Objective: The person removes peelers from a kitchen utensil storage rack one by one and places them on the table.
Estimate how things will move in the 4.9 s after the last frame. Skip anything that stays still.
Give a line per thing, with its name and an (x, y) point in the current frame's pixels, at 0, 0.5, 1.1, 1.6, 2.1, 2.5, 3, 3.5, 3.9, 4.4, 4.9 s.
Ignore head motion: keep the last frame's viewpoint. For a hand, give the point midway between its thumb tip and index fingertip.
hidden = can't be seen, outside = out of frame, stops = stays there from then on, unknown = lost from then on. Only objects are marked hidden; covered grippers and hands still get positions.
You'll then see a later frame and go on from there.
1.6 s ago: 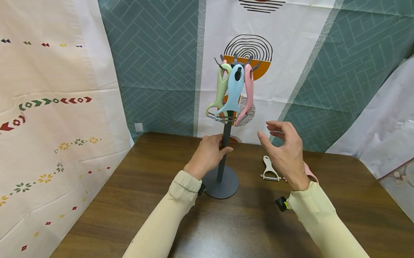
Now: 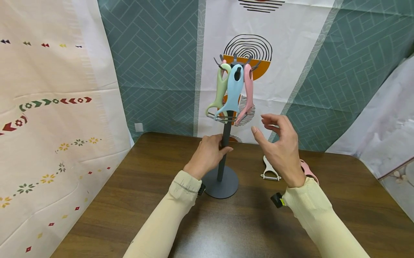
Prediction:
right hand: (256, 122) (254, 121) (250, 121) (250, 120) (247, 119) (245, 118) (242, 116) (239, 115) (240, 113) (241, 112) (243, 110)

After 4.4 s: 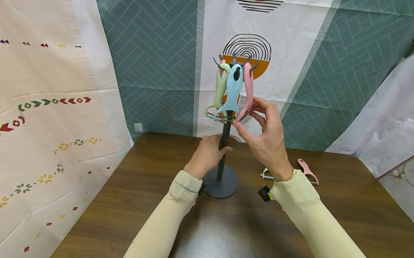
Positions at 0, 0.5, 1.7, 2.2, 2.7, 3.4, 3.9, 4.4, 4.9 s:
pink peeler: (249, 92) (251, 90) (262, 92) (265, 98) (270, 103) (275, 110) (279, 114) (282, 120) (286, 122)
right hand: (240, 112) (242, 110) (252, 112) (256, 116) (260, 121) (266, 127) (271, 129) (274, 135) (278, 137)

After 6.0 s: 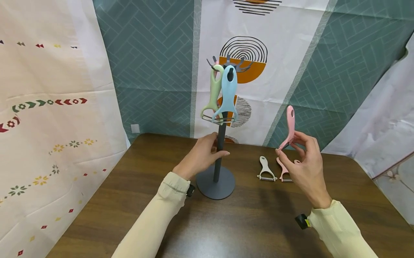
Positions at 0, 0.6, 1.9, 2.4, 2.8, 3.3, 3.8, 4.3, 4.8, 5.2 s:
pink peeler: (290, 128) (296, 131) (302, 133) (305, 134) (307, 135) (310, 137) (311, 139) (312, 141) (314, 143) (316, 144)
right hand: (283, 143) (288, 145) (295, 148) (299, 148) (301, 150) (303, 151) (305, 154) (306, 156) (309, 157) (311, 158)

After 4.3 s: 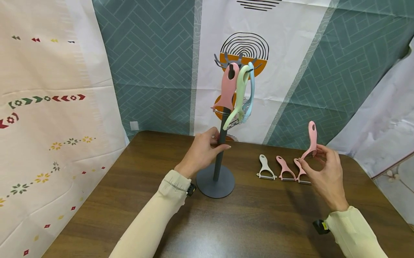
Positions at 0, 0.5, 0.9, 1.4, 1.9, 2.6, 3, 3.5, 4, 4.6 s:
pink peeler: (312, 140) (315, 142) (317, 143) (320, 146) (320, 148) (322, 152) (322, 154) (324, 156) (325, 159) (327, 163)
right hand: (306, 155) (309, 156) (311, 157) (314, 159) (315, 160) (317, 164) (319, 166) (321, 168) (322, 172) (326, 175)

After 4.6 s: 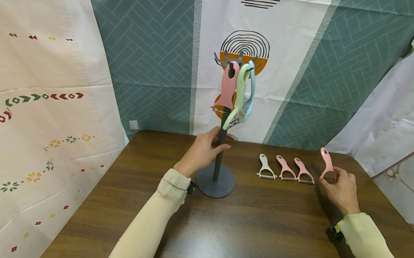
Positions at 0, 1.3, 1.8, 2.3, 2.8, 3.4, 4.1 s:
pink peeler: (328, 163) (321, 168) (321, 170) (320, 172) (321, 173) (321, 172) (325, 177)
right hand: (327, 175) (323, 177) (324, 179) (324, 179) (323, 180) (322, 177) (312, 166)

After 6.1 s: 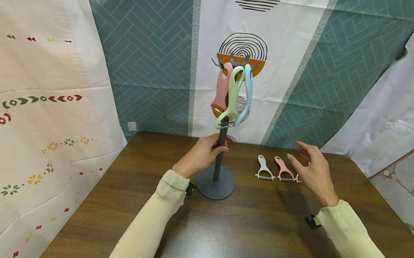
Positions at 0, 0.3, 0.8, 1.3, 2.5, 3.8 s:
right hand: (291, 149) (289, 146) (284, 143) (281, 140) (273, 135) (263, 130)

